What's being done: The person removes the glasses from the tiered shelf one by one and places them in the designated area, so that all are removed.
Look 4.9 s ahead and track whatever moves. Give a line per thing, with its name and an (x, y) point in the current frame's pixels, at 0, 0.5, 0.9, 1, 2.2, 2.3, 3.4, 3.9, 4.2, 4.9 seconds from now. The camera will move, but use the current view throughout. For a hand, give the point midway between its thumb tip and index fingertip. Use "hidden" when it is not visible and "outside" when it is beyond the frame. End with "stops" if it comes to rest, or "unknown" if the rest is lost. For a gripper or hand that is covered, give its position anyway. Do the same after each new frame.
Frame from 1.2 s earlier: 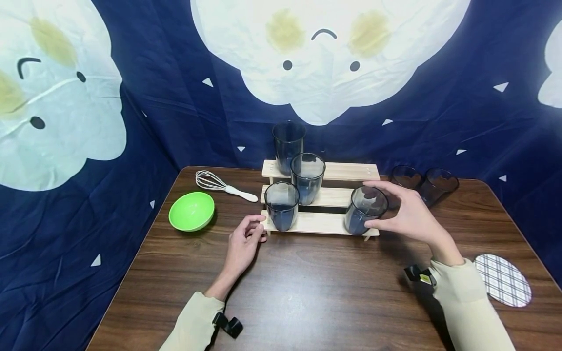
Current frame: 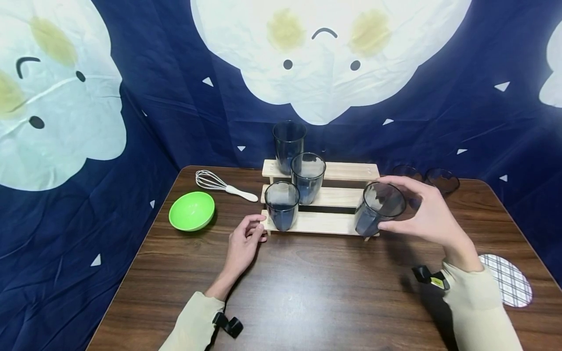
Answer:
smoky blue drinking glass: (378, 208) (392, 204) (408, 199) (414, 197) (478, 184) (485, 183) (508, 179) (505, 181) (497, 183) (480, 190)
right hand: (373, 204) (390, 200) (408, 194) (413, 193) (484, 170) (492, 168) (519, 163) (511, 168) (504, 170) (486, 177)

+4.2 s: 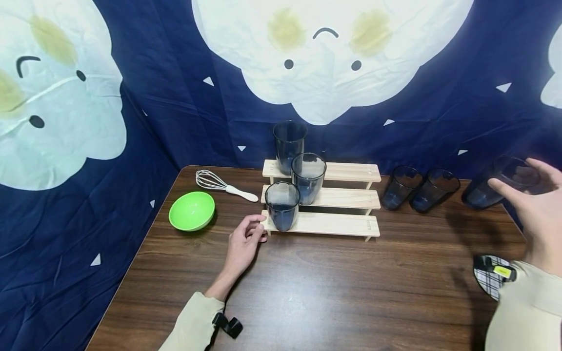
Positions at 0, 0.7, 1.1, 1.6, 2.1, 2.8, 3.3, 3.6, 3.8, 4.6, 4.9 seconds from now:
smoky blue drinking glass: (499, 183) (481, 191) (473, 193) (466, 195) stops
right hand: (505, 170) (487, 178) (476, 182) (471, 184) (473, 183) (477, 183) (492, 173) (502, 165) (510, 160) (515, 152) (526, 151)

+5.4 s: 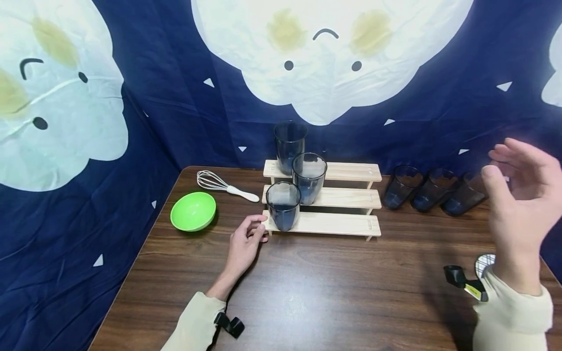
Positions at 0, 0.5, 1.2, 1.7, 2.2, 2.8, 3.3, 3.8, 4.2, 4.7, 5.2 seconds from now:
right hand: (491, 154) (459, 158) (398, 165) (361, 159) (341, 148) (315, 139) (301, 136) (290, 131) (279, 132) stops

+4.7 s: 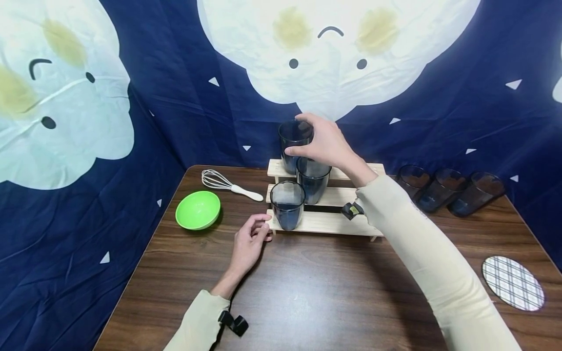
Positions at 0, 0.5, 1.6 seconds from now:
smoky blue drinking glass: (295, 146) (295, 145) (301, 119)
right hand: (283, 133) (282, 133) (290, 103)

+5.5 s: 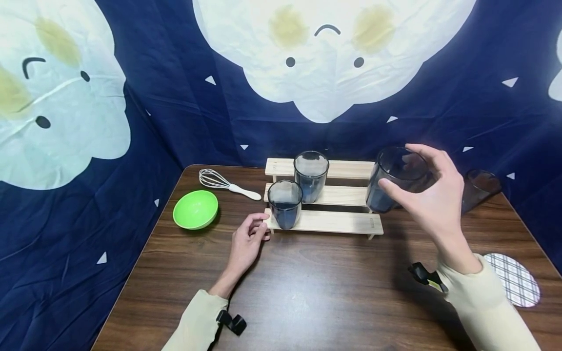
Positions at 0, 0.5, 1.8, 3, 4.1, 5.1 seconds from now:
smoky blue drinking glass: (396, 178) (408, 189) (421, 209) (411, 212) stops
right hand: (389, 164) (405, 176) (418, 200) (408, 203) (411, 201) (429, 189)

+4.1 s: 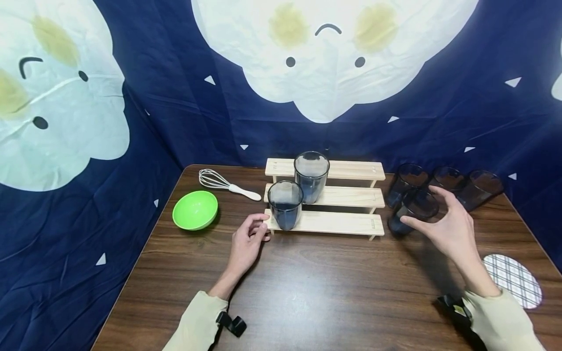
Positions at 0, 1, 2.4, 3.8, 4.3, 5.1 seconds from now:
right hand: (413, 202) (430, 190) (417, 188) (347, 171) (329, 170) (310, 168)

